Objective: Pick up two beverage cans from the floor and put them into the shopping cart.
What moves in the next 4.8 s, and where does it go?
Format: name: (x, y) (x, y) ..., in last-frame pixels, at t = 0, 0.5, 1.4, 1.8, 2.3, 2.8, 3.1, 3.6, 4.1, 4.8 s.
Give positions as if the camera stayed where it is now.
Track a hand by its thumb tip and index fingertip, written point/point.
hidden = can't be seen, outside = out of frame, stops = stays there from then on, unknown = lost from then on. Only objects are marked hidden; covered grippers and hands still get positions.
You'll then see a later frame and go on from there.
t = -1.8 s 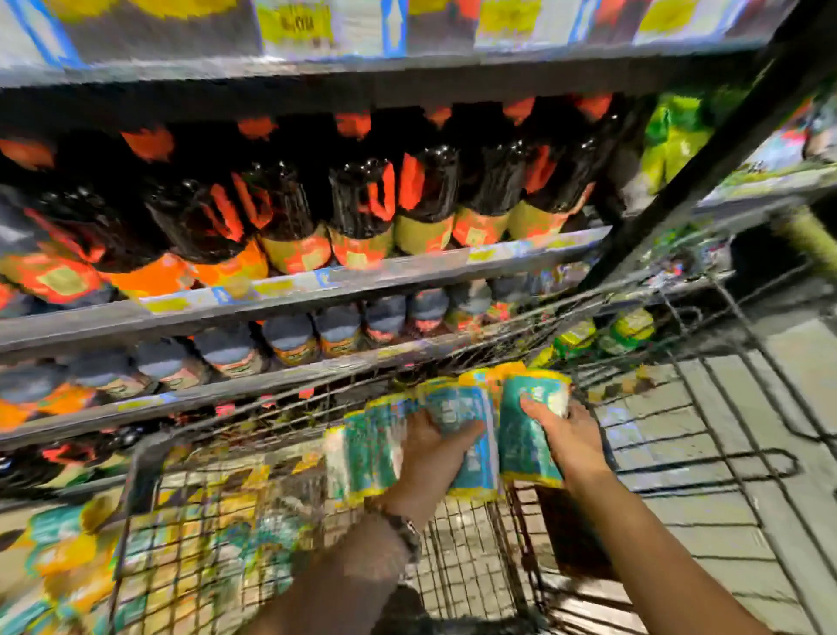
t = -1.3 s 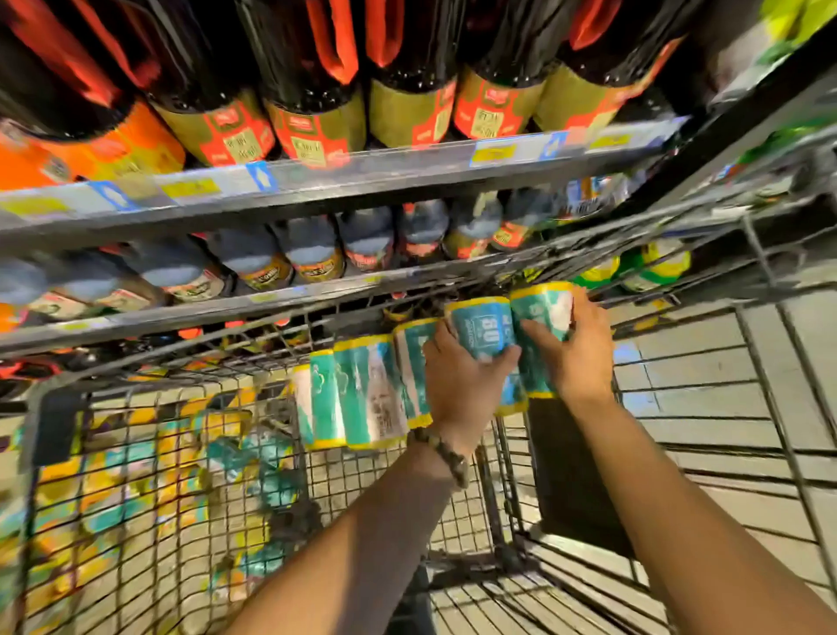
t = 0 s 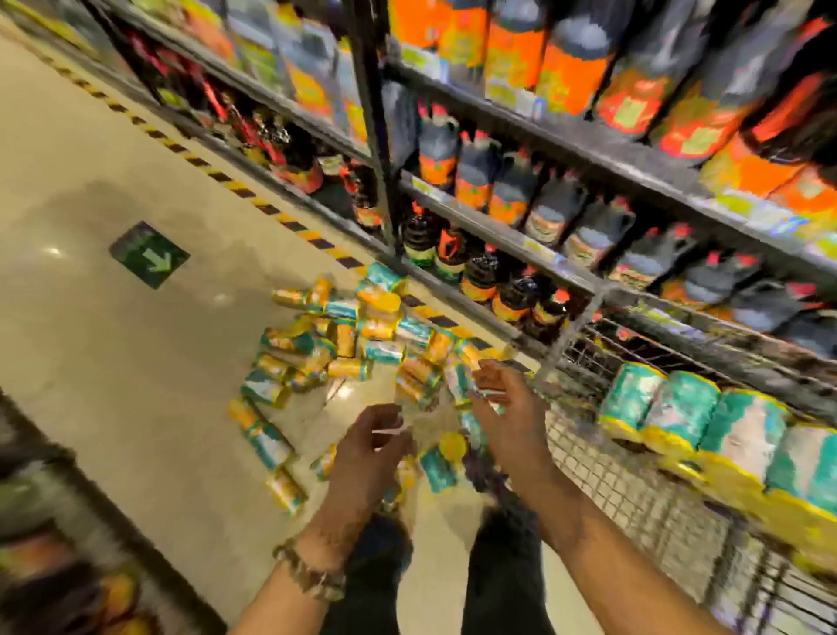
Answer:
teal can with yellow lid: hidden (308, 467) (383, 491) (364, 459) (322, 427) (573, 457) (619, 394) (576, 361) stops
teal can with yellow lid: (437, 469) (437, 469) (427, 458) (415, 454) (390, 434) (632, 521) (677, 437) (632, 376) (617, 380) (631, 370)
left hand: (409, 438)/(407, 417) (288, 469)/(291, 463) (380, 485)/(390, 471) (372, 469)/(359, 456) (326, 418)/(330, 407) (602, 451)/(594, 436) (666, 392)/(625, 378) (610, 364)/(566, 360) (581, 386)/(589, 349) (617, 388)/(606, 362)
right hand: (470, 395)/(474, 367) (360, 431)/(370, 420) (415, 466)/(442, 459) (402, 464)/(424, 452) (357, 433)/(405, 416) (605, 509)/(647, 503) (662, 421)/(682, 429) (622, 366)/(646, 374) (597, 391)/(640, 372) (609, 386)/(622, 368)

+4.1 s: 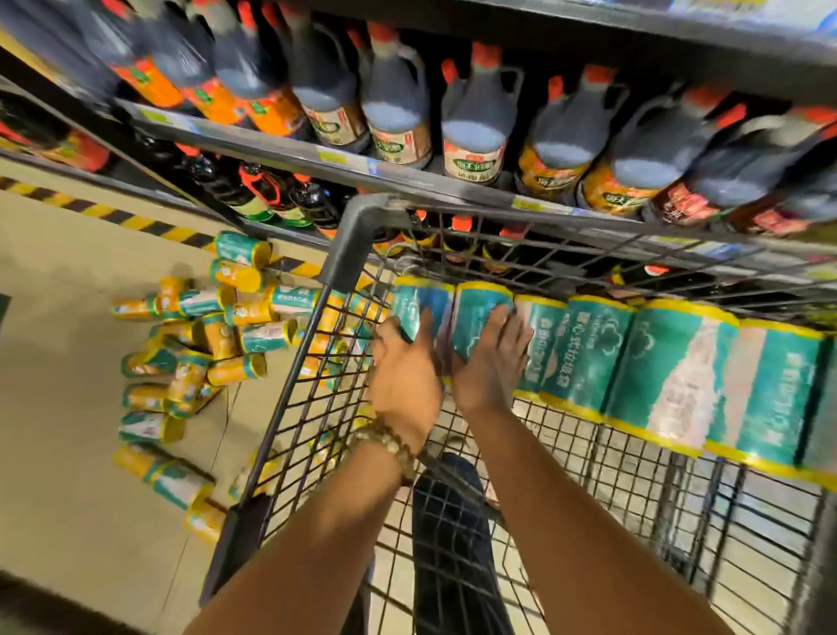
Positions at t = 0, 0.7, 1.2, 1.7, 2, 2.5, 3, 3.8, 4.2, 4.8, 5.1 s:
teal can with yellow lid: (480, 325) (457, 332) hidden hidden hidden hidden hidden hidden hidden hidden hidden
orange can with teal band: (187, 377) (187, 377) (187, 377) (187, 377) (187, 377) (191, 367) (56, 471) (140, 588) (365, 408) (472, 322) (461, 316)
orange can with teal band: (237, 369) (237, 369) (237, 369) (237, 369) (237, 369) (231, 372) (165, 419) (391, 561) (550, 368) (533, 334) (530, 329)
left hand: (422, 358)/(421, 299) (398, 398)/(394, 344) (7, 526)/outside (112, 479)/(116, 455) (177, 428)/(169, 410) (204, 378)/(178, 365) (54, 454)/(72, 453) outside/(199, 543) unknown
right hand: (457, 349)/(509, 303) (428, 368)/(447, 329) outside (190, 420)/(202, 403) (235, 396)/(243, 380) (242, 378)/(232, 351) (147, 444)/(160, 430) outside/(359, 570) (519, 399)/(542, 390) (521, 370)/(548, 327) (510, 371)/(539, 332)

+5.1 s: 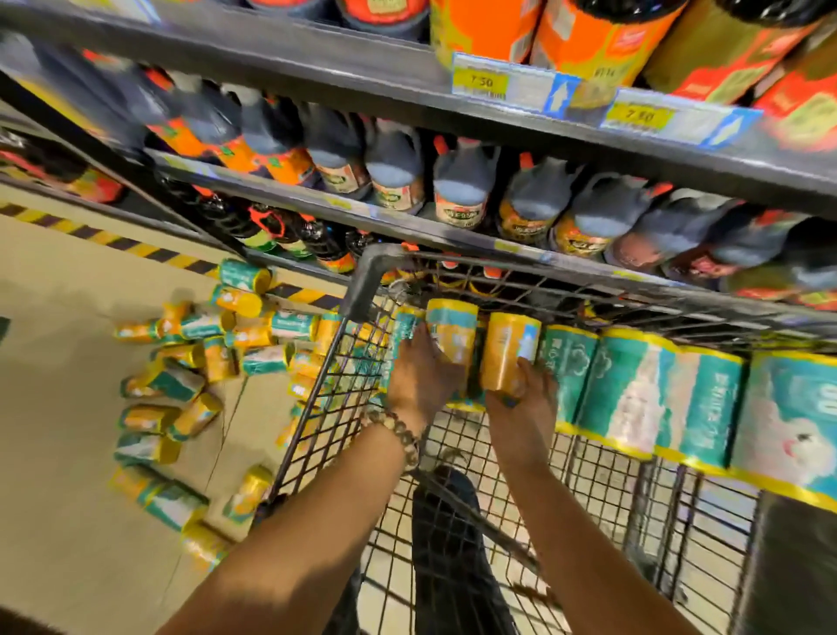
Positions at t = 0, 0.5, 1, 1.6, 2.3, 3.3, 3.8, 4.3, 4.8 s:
orange can with teal band: (196, 415) (196, 415) (196, 415) (196, 415) (209, 414) (65, 451) (377, 427) (481, 345) (469, 343)
teal can with yellow lid: (267, 359) (267, 359) (267, 359) (267, 359) (261, 359) outside (399, 572) (574, 378) (559, 371)
left hand: (470, 360)/(435, 332) (399, 384)/(395, 353) (4, 483)/(3, 450) (127, 508)/(118, 488) (206, 422)/(187, 406) outside (287, 586)/(292, 508) (528, 364)/(509, 365) (531, 359)/(478, 341)
right hand: (492, 391)/(516, 357) (398, 377)/(418, 341) (80, 442)/(91, 402) (181, 429)/(190, 408) (264, 374)/(257, 346) outside (357, 580)/(426, 528) (540, 375)/(595, 371) (544, 378)/(600, 353)

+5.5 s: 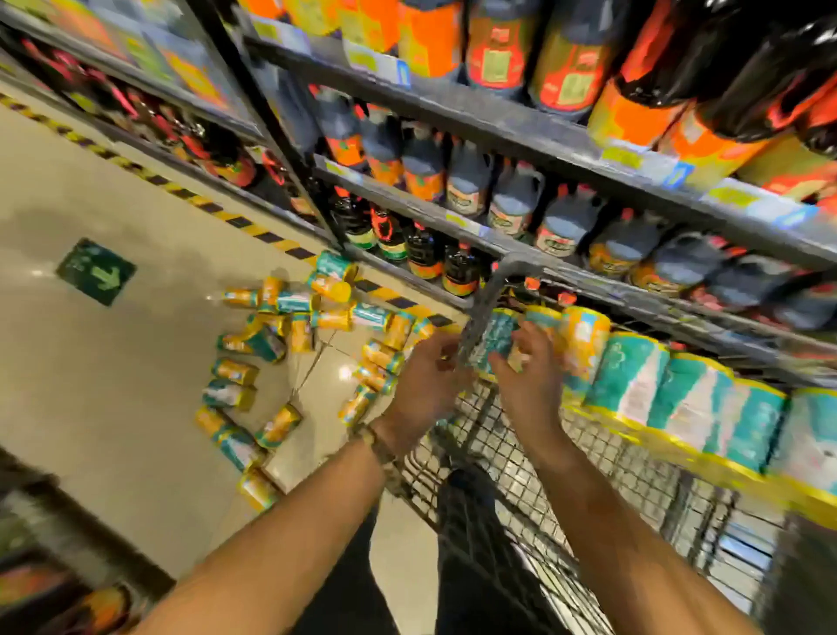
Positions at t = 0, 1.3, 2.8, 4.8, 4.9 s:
teal can with yellow lid: (239, 448) (233, 449) (227, 368) (513, 316) (511, 320)
orange can with teal band: (279, 426) (268, 425) (267, 340) (558, 328) (557, 330)
left hand: (477, 373)/(470, 346) (219, 453)/(211, 453) (175, 368)/(175, 331) (504, 338)/(507, 323) (497, 344)/(501, 322)
right hand: (488, 350)/(515, 318) (247, 426)/(245, 416) (173, 364)/(213, 347) (532, 329)/(578, 331) (533, 335)/(578, 330)

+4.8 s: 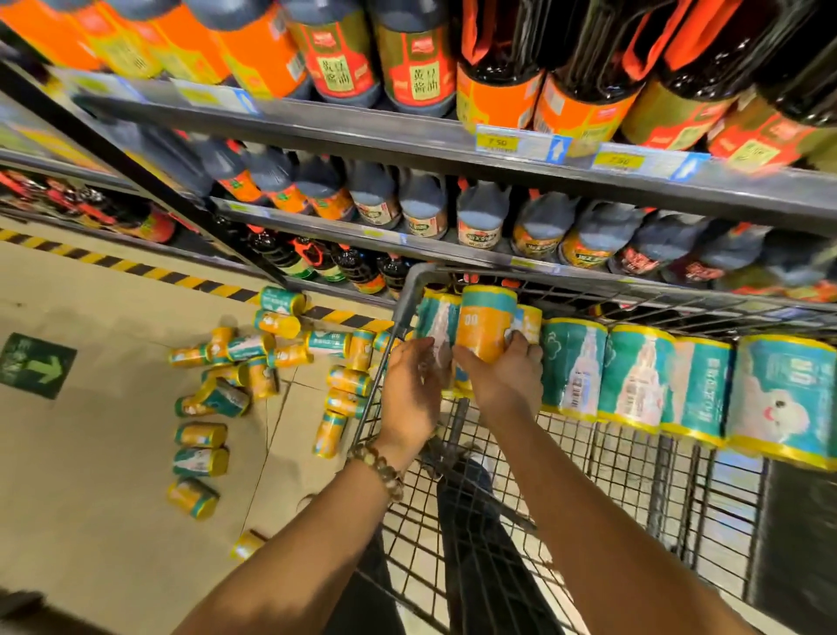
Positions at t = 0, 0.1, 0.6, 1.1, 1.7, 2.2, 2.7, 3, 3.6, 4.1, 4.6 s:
teal can with yellow lid: (200, 461) (200, 461) (200, 461) (200, 461) (200, 461) (197, 463) (43, 514) outside (184, 459) (615, 415) (645, 363)
orange can with teal band: (201, 435) (201, 435) (201, 435) (201, 435) (201, 435) (199, 436) (61, 474) outside (267, 524) (718, 462) (719, 381)
left hand: (428, 360)/(430, 342) (421, 370)/(421, 344) (250, 456)/(256, 432) (57, 536)/(67, 512) (166, 480)/(165, 484) (196, 454)/(195, 459) (31, 514)/(36, 504) outside (167, 506)/(183, 455) (661, 449)/(626, 424) (698, 386)/(641, 353)
right hand: (454, 344)/(508, 331) (458, 350)/(508, 330) (379, 379)/(373, 347) (122, 464)/(116, 454) (174, 452)/(178, 440) (202, 448)/(210, 431) (54, 502)/(61, 476) outside (190, 601)/(249, 557) (681, 493)/(680, 484) (688, 392)/(736, 388)

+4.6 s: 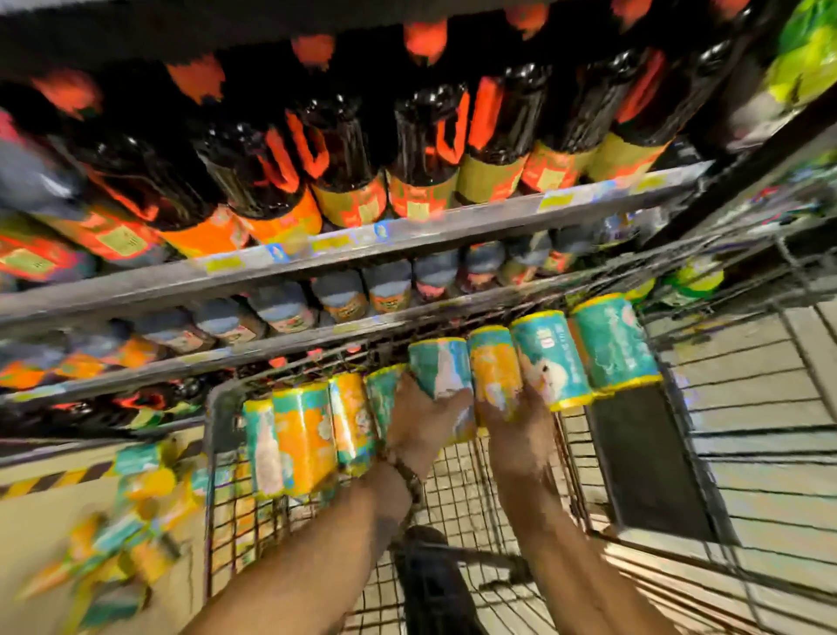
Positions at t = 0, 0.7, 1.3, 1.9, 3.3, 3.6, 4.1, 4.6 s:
orange can with teal band: (269, 563) (269, 563) (269, 563) (269, 563) outside outside (262, 534) (340, 403)
orange can with teal band: hidden hidden hidden outside outside outside (362, 546) (392, 391)
left hand: (475, 390)/(439, 376) (393, 460)/(391, 449) outside outside outside unknown
right hand: (472, 397)/(509, 374) (449, 430)/(451, 401) outside outside outside outside (323, 615)/(357, 565) (376, 418)/(402, 409)

